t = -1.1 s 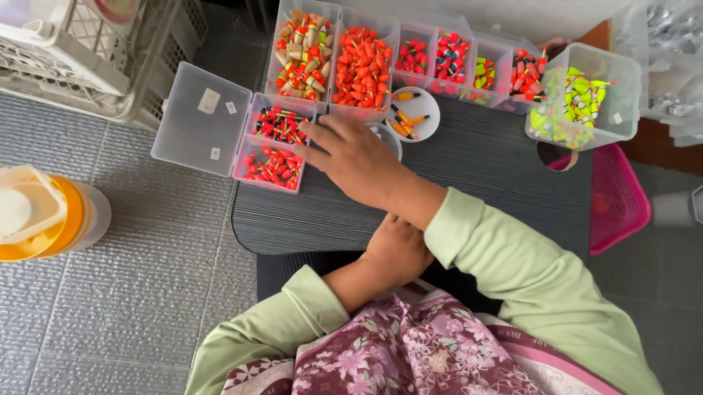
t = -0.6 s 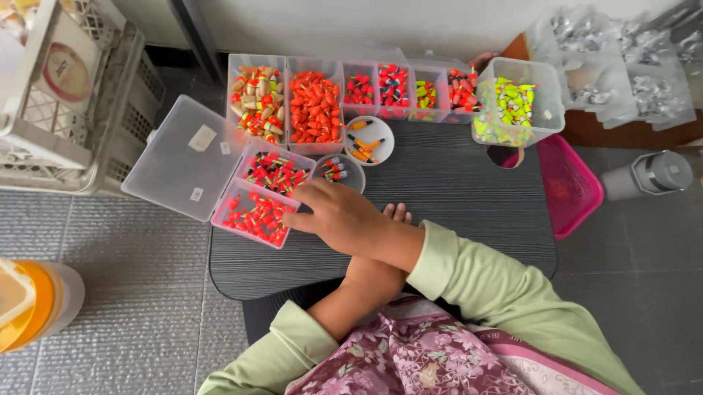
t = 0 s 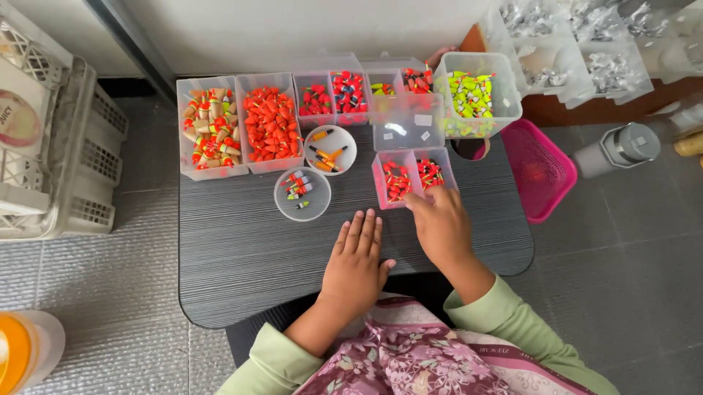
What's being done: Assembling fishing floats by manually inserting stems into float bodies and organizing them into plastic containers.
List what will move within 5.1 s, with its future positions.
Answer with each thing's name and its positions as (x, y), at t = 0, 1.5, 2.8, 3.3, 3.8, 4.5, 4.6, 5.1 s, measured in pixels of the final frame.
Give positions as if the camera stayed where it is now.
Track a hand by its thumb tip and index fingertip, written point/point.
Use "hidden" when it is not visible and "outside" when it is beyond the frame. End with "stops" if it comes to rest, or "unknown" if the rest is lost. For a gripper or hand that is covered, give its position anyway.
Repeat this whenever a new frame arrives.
clear two-compartment hinged box of red floats: (413, 167) (429, 165) (492, 168) stops
white round dish of orange floats: (330, 150) (330, 150) (330, 150) (330, 150) (330, 150) (358, 147) (356, 150) (347, 156)
clear round dish of mixed floats: (302, 194) (302, 194) (302, 194) (302, 194) (304, 192) (383, 196) (395, 193) (402, 163)
left hand: (394, 261)/(377, 222) (368, 240)/(365, 212) (376, 231)/(367, 228) (383, 211)/(378, 205) (332, 226)/(293, 197) (378, 193)/(358, 167) (374, 196)/(351, 170) (373, 219)/(346, 178)
right hand: (412, 205)/(404, 199) (397, 195)/(394, 175) (516, 199)/(513, 197) (443, 213)/(444, 194) (349, 211)/(342, 187) (396, 204)/(403, 192) (404, 206)/(414, 189) (394, 192)/(420, 160)

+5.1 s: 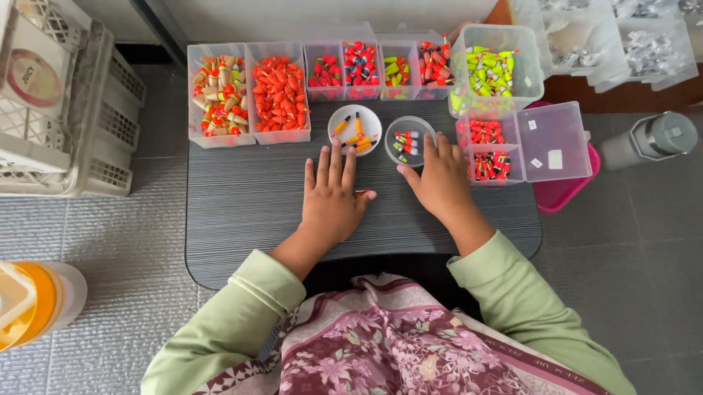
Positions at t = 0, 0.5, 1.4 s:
clear round dish of mixed floats: (410, 140) (399, 124) (398, 121)
left hand: (375, 195)/(351, 153) (372, 181)/(346, 145) (253, 167)/(276, 137)
right hand: (399, 169)/(428, 138) (392, 152)/(415, 119) (475, 145)/(451, 125)

